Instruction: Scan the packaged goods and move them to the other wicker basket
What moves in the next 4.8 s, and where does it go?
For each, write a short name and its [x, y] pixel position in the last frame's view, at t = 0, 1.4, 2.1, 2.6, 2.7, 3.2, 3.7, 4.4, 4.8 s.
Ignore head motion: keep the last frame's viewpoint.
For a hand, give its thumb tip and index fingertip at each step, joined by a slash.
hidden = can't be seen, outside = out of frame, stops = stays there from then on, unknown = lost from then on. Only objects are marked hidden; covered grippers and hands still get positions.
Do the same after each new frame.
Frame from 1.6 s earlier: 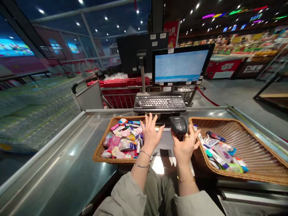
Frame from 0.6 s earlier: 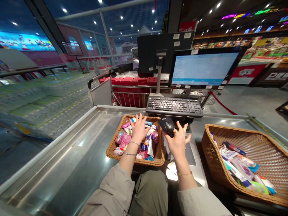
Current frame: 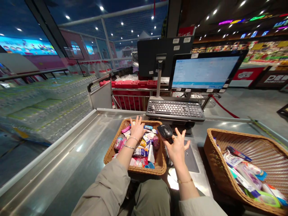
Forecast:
blue candy stick pack: [148, 127] [151, 126] [155, 127] [155, 127] [155, 127] [156, 127] [156, 127] [155, 126] [153, 125]
left hand: [146, 130]/[145, 125] [147, 129]/[147, 127] [152, 130]/[151, 127] [152, 130]/[151, 128] [152, 130]/[152, 128] [153, 130]/[152, 128] [153, 130]/[152, 128] [152, 129]/[151, 127] [150, 128]/[150, 126]
right hand: [165, 137]/[167, 138] [169, 140]/[169, 139] [168, 142]/[169, 141] stops

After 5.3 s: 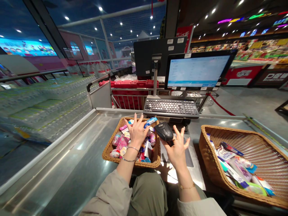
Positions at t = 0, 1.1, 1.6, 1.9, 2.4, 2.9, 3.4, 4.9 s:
black handheld barcode scanner: [164, 132] [193, 133] [210, 136] [225, 139] [256, 150] [238, 144] [188, 136] [168, 142]
blue candy stick pack: [150, 122] [175, 124] [185, 124] [198, 127] [222, 130] [221, 140] [221, 151] [221, 151]
left hand: [149, 125]/[148, 123] [175, 127]/[173, 125] [185, 128]/[183, 125] [197, 131]/[195, 127] [217, 132]/[217, 126] [196, 132]/[194, 119] [156, 139]/[153, 126] [144, 157]/[150, 141]
right hand: [164, 139]/[164, 137] [190, 139]/[192, 138] [202, 140]/[208, 139] [214, 141]/[225, 142] [239, 146]/[258, 154] [226, 144]/[236, 147] [186, 142]/[188, 137] [165, 148]/[168, 147]

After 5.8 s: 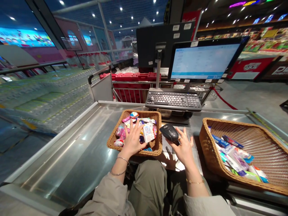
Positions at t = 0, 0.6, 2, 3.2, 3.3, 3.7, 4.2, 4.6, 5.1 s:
black handheld barcode scanner: [170, 133] [175, 132] [176, 133] [176, 133] [176, 133] [177, 133] [182, 132] [187, 130] [194, 129]
small white printed box: [148, 133] [154, 131] [159, 128] [160, 127] [160, 127] [160, 127] [164, 126] [170, 124] [176, 122]
left hand: [144, 141]/[144, 126] [148, 140]/[148, 123] [153, 137]/[152, 121] unknown
right hand: [167, 139]/[170, 137] [172, 139]/[174, 136] [175, 140]/[177, 136] [175, 139]/[177, 136] [175, 139]/[177, 136] [176, 139]/[178, 136] [180, 138]/[182, 135] [185, 137]/[187, 134] [190, 136]/[193, 133]

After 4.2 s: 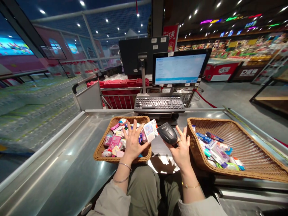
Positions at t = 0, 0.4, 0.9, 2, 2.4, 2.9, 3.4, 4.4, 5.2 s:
black handheld barcode scanner: [167, 134] [172, 132] [178, 130] [219, 131] [239, 136] [212, 130] [169, 125] [151, 126] [153, 127]
small white printed box: [151, 130] [155, 128] [160, 125] [188, 120] [209, 125] hidden hidden hidden hidden
left hand: [146, 140]/[143, 125] [151, 138]/[148, 122] [156, 135]/[152, 118] [185, 131]/[180, 112] [207, 135]/[201, 114] [187, 135]/[177, 117] [152, 134]/[143, 120] [136, 130]/[134, 121] [136, 127]/[135, 125]
right hand: [166, 141]/[168, 137] [170, 139]/[172, 135] [175, 137]/[178, 134] [206, 132]/[216, 136] [222, 135]/[239, 140] [201, 132]/[211, 132] [166, 131]/[169, 129] [150, 132]/[153, 132] [151, 132]/[154, 132]

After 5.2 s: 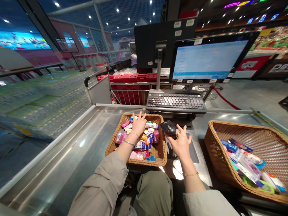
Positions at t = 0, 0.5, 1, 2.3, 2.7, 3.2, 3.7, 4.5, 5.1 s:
black handheld barcode scanner: [169, 128] [170, 128] [166, 132] [166, 134] [166, 135] [165, 135] [167, 133] [190, 130] [209, 131]
white and purple stick pack: [151, 125] [150, 121] [148, 122] [151, 122] [151, 122] [151, 121] [152, 120] [169, 119] [185, 118]
left hand: [148, 126]/[147, 124] [145, 123]/[144, 120] [142, 126]/[140, 124] [146, 127]/[145, 123] [146, 126]/[145, 123] [145, 126]/[144, 123] [146, 126]/[145, 123] [164, 125]/[161, 122] [179, 124]/[177, 121]
right hand: [167, 134]/[169, 134] [168, 134]/[170, 133] [166, 140]/[167, 138] [166, 141]/[167, 139] [166, 141]/[167, 139] [166, 142]/[166, 138] [167, 141]/[169, 138] [188, 138]/[189, 138] [205, 138]/[207, 134]

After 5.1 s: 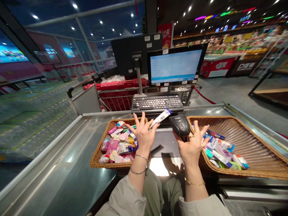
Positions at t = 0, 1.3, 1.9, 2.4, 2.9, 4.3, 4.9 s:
black handheld barcode scanner: [180, 126] [232, 133] [213, 130] [173, 127] [154, 131] [143, 135] [145, 135]
white and purple stick pack: [161, 118] [206, 115] hidden hidden hidden hidden hidden
left hand: [156, 124]/[154, 121] [199, 120]/[195, 115] [184, 125]/[178, 114] [156, 132]/[150, 123] [137, 139]/[132, 129] [123, 139]/[126, 135] [126, 133]/[123, 129]
right hand: [177, 132]/[180, 129] [214, 133]/[232, 136] [202, 131]/[213, 132] [172, 134]/[173, 132] [155, 137]/[156, 138] [143, 140]/[146, 139] [145, 140]/[147, 139]

